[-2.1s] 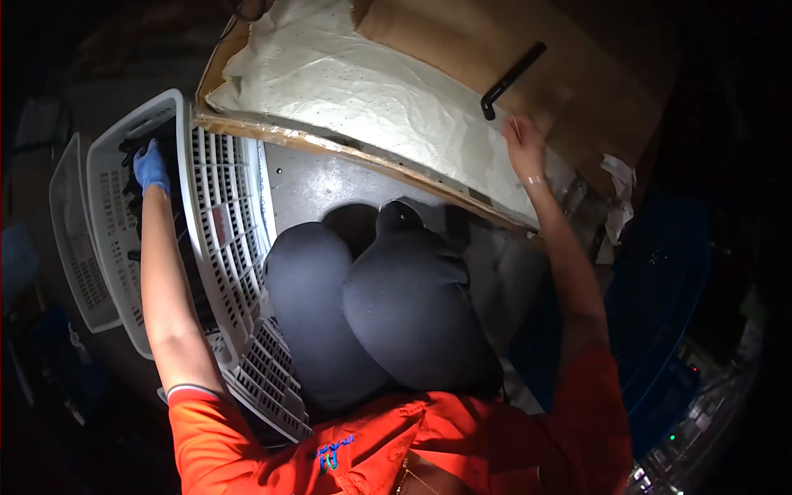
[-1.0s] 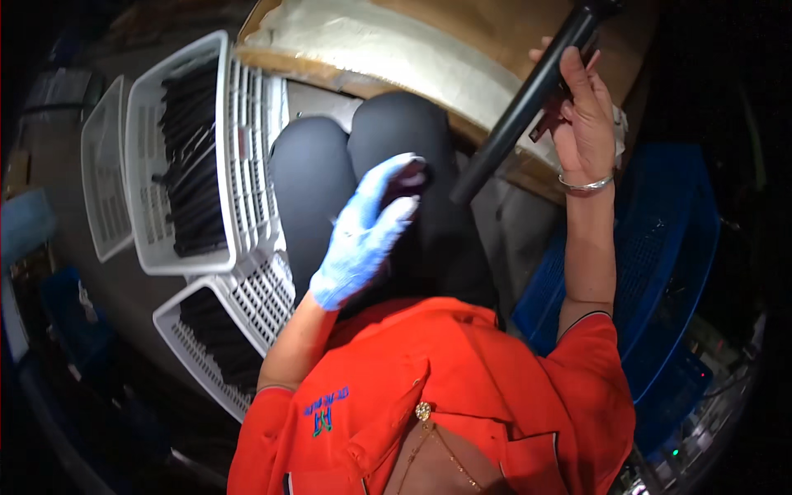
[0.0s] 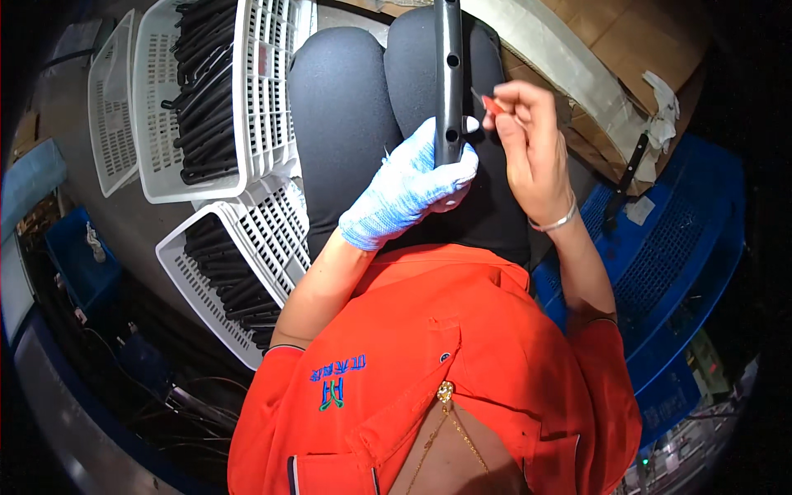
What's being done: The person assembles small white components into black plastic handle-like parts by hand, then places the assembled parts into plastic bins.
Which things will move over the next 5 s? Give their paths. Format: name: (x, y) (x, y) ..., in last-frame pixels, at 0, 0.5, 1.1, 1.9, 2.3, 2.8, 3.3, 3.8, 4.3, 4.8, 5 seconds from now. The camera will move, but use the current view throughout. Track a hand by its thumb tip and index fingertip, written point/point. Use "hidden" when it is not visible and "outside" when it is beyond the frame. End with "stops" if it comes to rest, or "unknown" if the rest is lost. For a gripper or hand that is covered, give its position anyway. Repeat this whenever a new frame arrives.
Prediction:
black plastic handle with bent end: (449, 62) (452, 69) (454, 42) (468, 64) (456, 63) stops
small red trimming knife: (491, 105) (473, 155) (514, 92) (489, 101) (475, 148) stops
left hand: (473, 162)/(473, 136) (470, 164)/(469, 143) (459, 163)/(450, 137) (474, 168)/(468, 147) (460, 183)/(463, 146) (463, 164)/(459, 147) (462, 158)/(458, 150) (465, 150)/(457, 145) (466, 149)/(461, 145) stops
right hand: (502, 114)/(498, 93) (490, 168)/(482, 157) (505, 109)/(512, 78) (471, 127)/(464, 85) (498, 167)/(486, 147) (496, 167)/(483, 147) (494, 170)/(480, 150) (496, 174)/(478, 151) (500, 174)/(484, 150) stops

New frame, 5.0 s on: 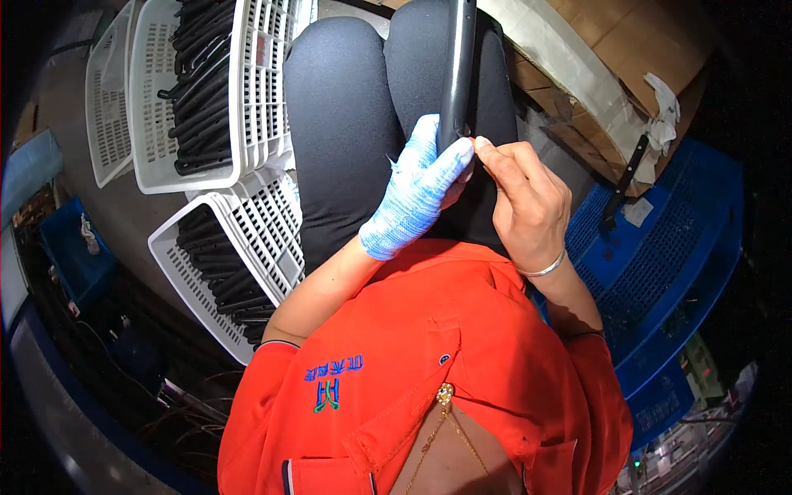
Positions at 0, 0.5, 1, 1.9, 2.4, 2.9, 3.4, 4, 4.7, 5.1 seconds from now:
black plastic handle with bent end: (459, 56) (460, 55) (458, 56) (458, 96) (458, 141) (433, 171) (431, 166) (434, 164) (429, 165) (396, 131)
small red trimming knife: (473, 141) (472, 141) (471, 141) (581, 28) (540, 55) (510, 68) (486, 62) (481, 68) (478, 57) (525, 48)
left hand: (467, 145)/(463, 139) (466, 142)/(460, 141) (463, 144)/(460, 144) (400, 153)/(433, 193) (452, 174)/(472, 157) (468, 86)/(458, 40) (465, 71)/(461, 51) (473, 69)/(465, 55) (469, 61)/(462, 62) (375, 55)/(368, 38)
right hand: (498, 168)/(484, 147) (498, 167)/(481, 144) (498, 171)/(477, 140) (542, 17)/outside (493, 58)/(502, 27) (463, 75)/(465, 49) (499, 68)/(497, 51) (498, 79)/(494, 57) (492, 66)/(488, 52) (538, 57)/(531, 43)

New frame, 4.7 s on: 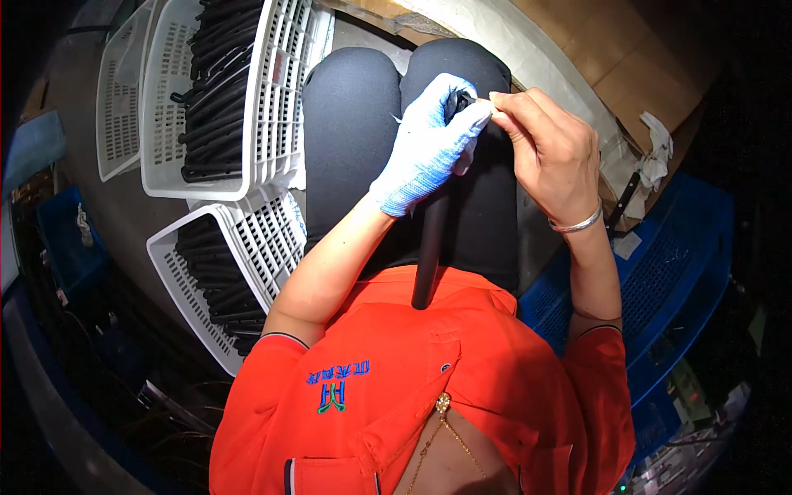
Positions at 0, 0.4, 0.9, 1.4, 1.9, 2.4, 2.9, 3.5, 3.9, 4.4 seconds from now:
black plastic handle with bent end: (437, 200) (412, 168) (368, 112) (361, 45) (333, 41) (388, 82) (392, 85) (390, 88) (386, 88) (366, 74)
small red trimming knife: (491, 106) (534, 101) (491, 133) (445, 169) (401, 204) (438, 113) (431, 120) (434, 126) (478, 113) (489, 102)
left hand: (482, 107)/(474, 107) (399, 95)/(394, 78) (262, 57)/(300, 29) (310, 37)/outside (345, 38)/(325, 23) (433, 121)/(410, 69) (432, 120)/(411, 74) (435, 128)/(411, 94) (456, 153)/(412, 69) (440, 137)/(421, 71)
right hand: (503, 115)/(501, 102) (544, 110)/(540, 97) (588, 108)/(582, 90) (338, 268)/(315, 258) (382, 205)/(391, 206) (460, 130)/(448, 106) (465, 139)/(443, 119) (468, 146)/(445, 130) (486, 131)/(483, 105) (471, 122)/(473, 103)

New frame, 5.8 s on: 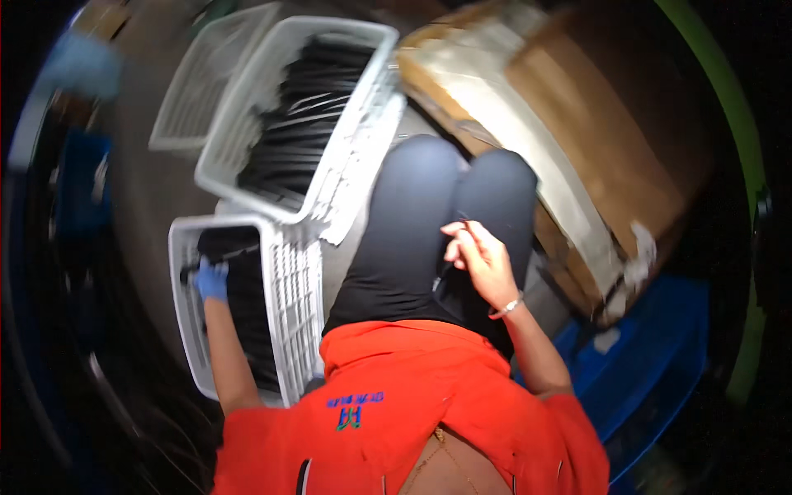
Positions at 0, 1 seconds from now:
small red trimming knife: (468, 229) (473, 200)
left hand: (210, 254)/(214, 248) (294, 323)/(276, 318)
right hand: (466, 235)/(454, 232) (473, 190)/(460, 199)

